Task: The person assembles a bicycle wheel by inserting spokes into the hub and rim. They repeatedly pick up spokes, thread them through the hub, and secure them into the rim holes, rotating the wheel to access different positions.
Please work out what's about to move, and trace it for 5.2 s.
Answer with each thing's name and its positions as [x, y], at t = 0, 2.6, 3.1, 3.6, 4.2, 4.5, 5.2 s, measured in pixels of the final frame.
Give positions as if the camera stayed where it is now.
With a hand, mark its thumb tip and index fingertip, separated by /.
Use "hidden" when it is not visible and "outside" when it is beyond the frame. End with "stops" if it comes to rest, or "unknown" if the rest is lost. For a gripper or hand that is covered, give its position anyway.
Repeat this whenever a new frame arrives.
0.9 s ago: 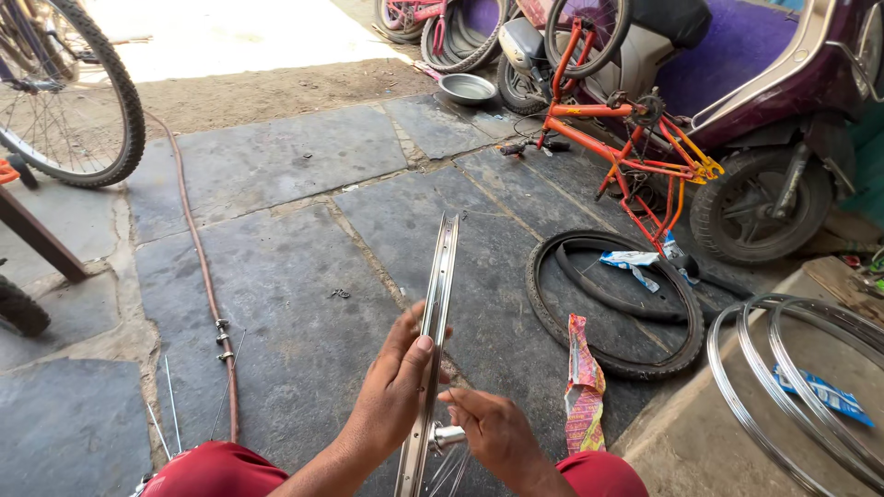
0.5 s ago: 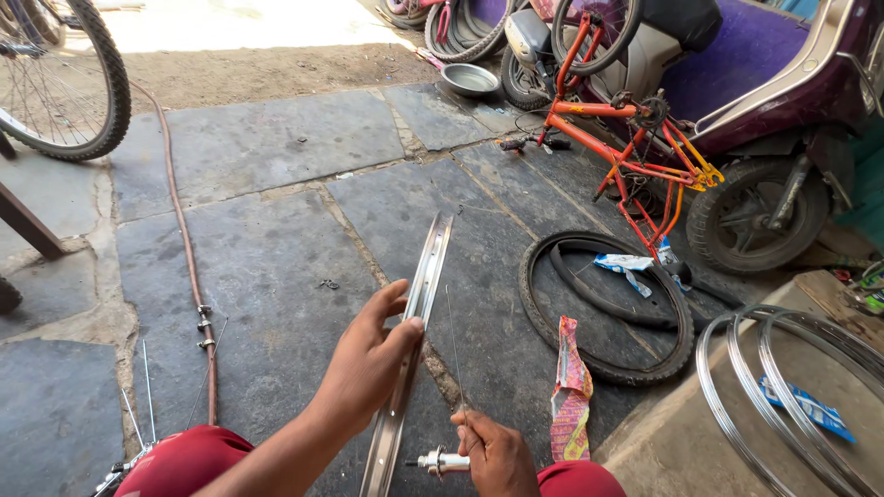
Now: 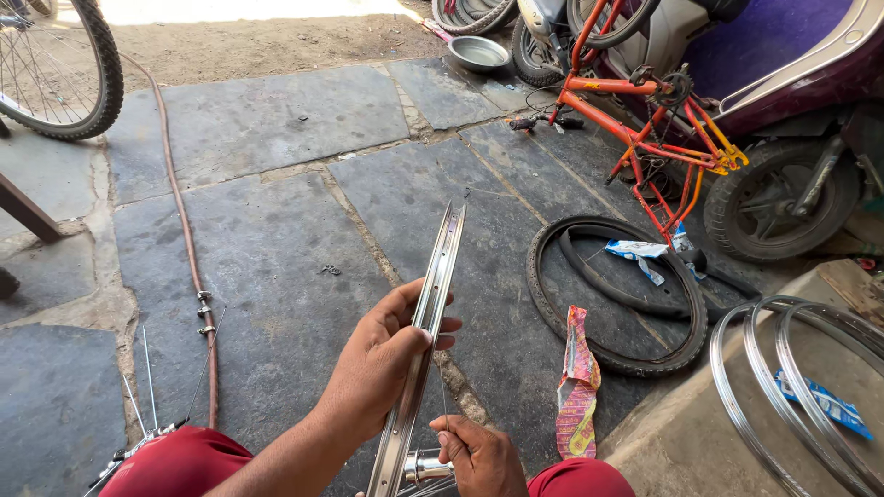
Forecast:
chrome bicycle wheel rim: [420, 348] hidden hidden [503, 283] [486, 388] [482, 386] [467, 426]
right hand: [446, 432]/[435, 424] outside outside [617, 397]/[614, 390] [535, 308]/[539, 308] [541, 316]/[549, 308] [514, 306]/[508, 295]

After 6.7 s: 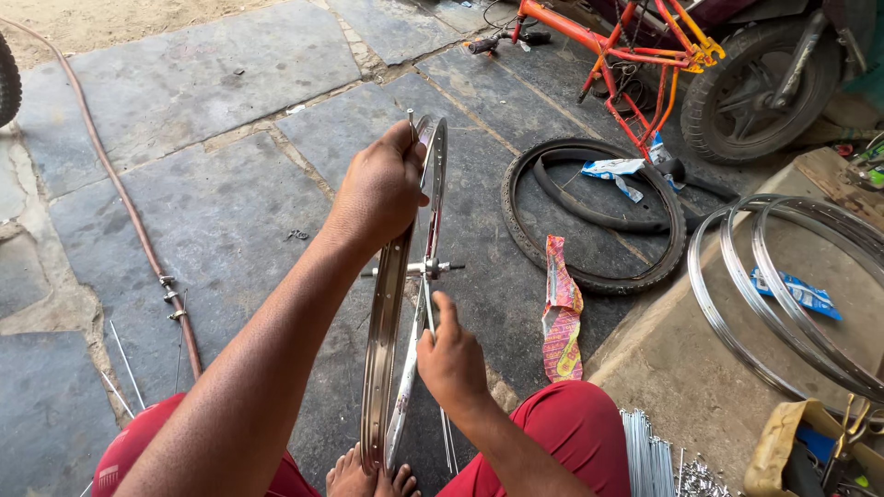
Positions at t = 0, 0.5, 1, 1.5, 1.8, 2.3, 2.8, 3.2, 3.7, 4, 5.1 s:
chrome bicycle wheel rim: [403, 290] [400, 296] [418, 307] [415, 306] [418, 296] [423, 281] [434, 278] [464, 293] [416, 309] [401, 297] [400, 290]
silver wheel hub with axle: [417, 269] [407, 286] [407, 295] [415, 309] [425, 301] [439, 301] [451, 303] [421, 305] [373, 308] [366, 308] [362, 313]
thin steel spoke: [430, 315] [408, 339] hidden hidden hidden hidden hidden hidden hidden hidden hidden
left hand: [423, 143]/[426, 150] [435, 137]/[421, 151] [458, 144]/[437, 160] [391, 160]/[403, 167] [434, 361]/[428, 309] [404, 330]/[404, 317] [431, 305]/[415, 304] [489, 300]/[475, 288] [464, 302]/[439, 285] [459, 304]/[436, 291] [466, 309]/[445, 296]
right hand: [429, 333]/[439, 305] [413, 346]/[397, 360] [422, 321]/[409, 334] [418, 330]/[401, 337] [425, 319]/[401, 328] [692, 465]/[695, 457] [721, 444]/[714, 448] [589, 346]/[588, 337] [436, 283]/[438, 273] [426, 292]/[434, 279] [420, 296]/[443, 280]

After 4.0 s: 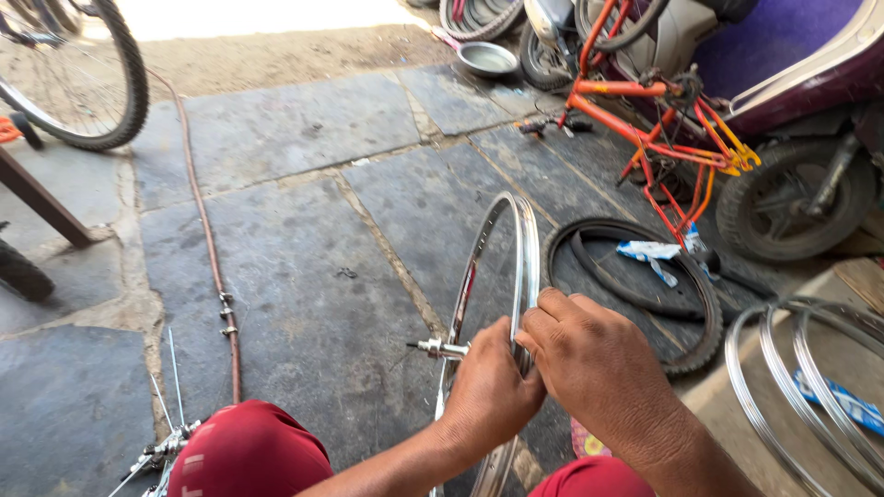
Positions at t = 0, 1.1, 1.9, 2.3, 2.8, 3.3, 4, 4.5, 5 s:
chrome bicycle wheel rim: [486, 345] [488, 338] [489, 341] [492, 345] [500, 359] [494, 348] [485, 344] [476, 343] [498, 332]
silver wheel hub with axle: [453, 351] [450, 354] [449, 355] [456, 356] [487, 356] [517, 356] hidden hidden [489, 336]
small silver spoke nipple: hidden hidden hidden hidden [504, 341] [491, 330] [488, 315] [475, 308] hidden
left hand: [544, 359]/[519, 344] [552, 364]/[528, 350] [548, 369]/[531, 351] [549, 372]/[526, 350] [522, 374]/[512, 360] [520, 359]/[508, 350] [508, 346]/[508, 322] [502, 334]/[496, 312] [517, 460]/[519, 369]
right hand: [523, 343]/[530, 332] [514, 345]/[536, 334] [522, 351]/[505, 307] [523, 355]/[500, 314] [536, 351]/[543, 341] [478, 384]/[490, 380] [491, 450]/[460, 451] [479, 456]/[452, 454] [506, 387]/[483, 388]

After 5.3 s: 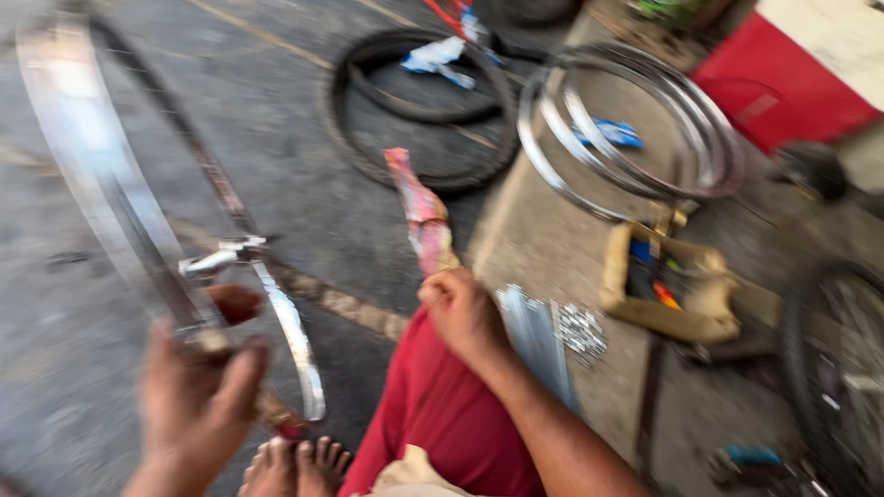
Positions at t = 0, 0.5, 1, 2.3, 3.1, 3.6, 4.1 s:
chrome bicycle wheel rim: [173, 242] [242, 264] [230, 255] [229, 288] [241, 280] [240, 281] [231, 278]
silver wheel hub with axle: [221, 258] [258, 269] [263, 267] [170, 305] [189, 299] [168, 305] [196, 297]
small silver spoke nipple: hidden hidden hidden [219, 316] hidden hidden [255, 312]
left hand: [262, 340]/[244, 305] [248, 309]/[239, 313] [281, 309]/[258, 310] [297, 310]/[269, 301] [304, 336]/[279, 314] [305, 334]/[286, 317] [295, 331]/[271, 319]
right hand: [434, 297]/[438, 294] [569, 304]/[571, 300] [568, 294]/[569, 297] [234, 311]/[237, 297] [209, 341]/[154, 281] [199, 345]/[136, 295] [263, 296]/[251, 270]

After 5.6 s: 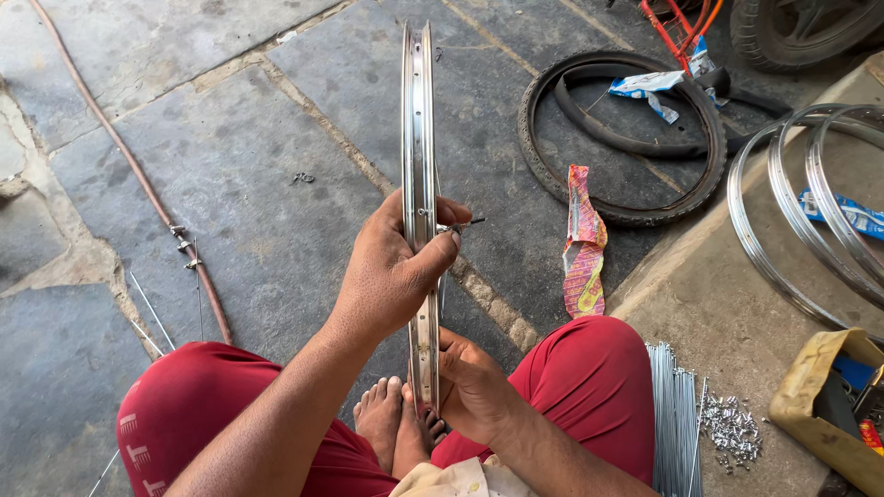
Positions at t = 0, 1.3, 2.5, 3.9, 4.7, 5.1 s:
chrome bicycle wheel rim: [421, 224] [440, 193] [480, 231] [452, 239] stops
silver wheel hub with axle: [442, 228] [454, 203] [447, 223] [411, 236] [409, 238] [396, 242]
left hand: [453, 240]/[456, 213] [456, 272]/[448, 257] [526, 290]/[505, 279] [508, 305]/[490, 280] [510, 315]/[497, 287] [516, 322]/[501, 299]
right hand: [442, 349]/[415, 342] [719, 391]/[727, 368] [589, 280]/[593, 265] [469, 290]/[467, 258] [469, 301]/[452, 253] [516, 239]/[513, 238]

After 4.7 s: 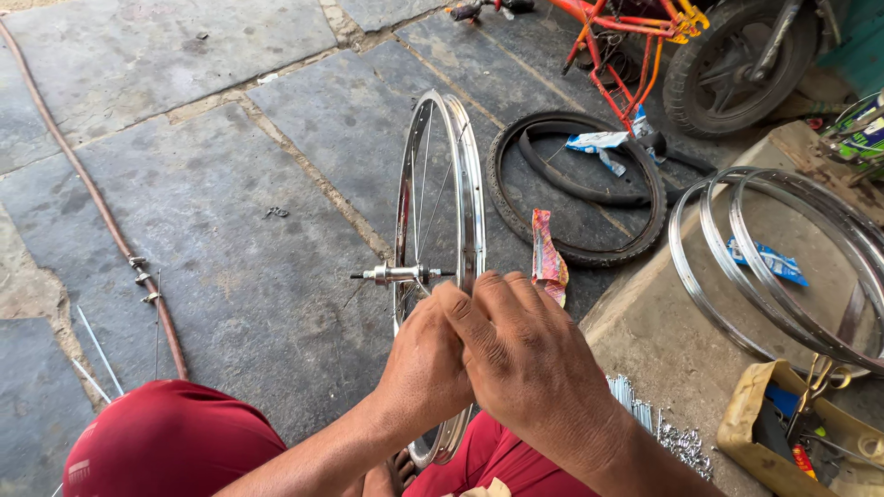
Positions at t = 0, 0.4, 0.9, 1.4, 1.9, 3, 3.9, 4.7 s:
chrome bicycle wheel rim: [439, 279] [436, 277] [419, 269] [400, 258] [391, 252] [441, 238] [450, 258] [410, 273]
silver wheel hub with axle: [401, 275] [387, 279] [376, 273] hidden hidden [444, 240] [438, 260] [374, 272]
thin steel spoke: hidden hidden [424, 297] [426, 391] hidden hidden hidden hidden
small silver spoke nipple: hidden hidden [486, 315] [400, 265] [389, 251] hidden hidden hidden
left hand: [493, 347]/[482, 322] [500, 354]/[485, 332] [487, 340]/[475, 308] [428, 290]/[426, 276] [418, 276]/[418, 251] [441, 317]/[432, 290] [474, 298]/[464, 284] [469, 310]/[454, 293]
right hand: [463, 333]/[449, 289] [494, 278]/[491, 276] [422, 303]/[425, 303] [414, 342]/[415, 351] [417, 367]/[395, 364] [538, 346]/[534, 343] [647, 357]/[652, 359] [439, 297]/[439, 284]

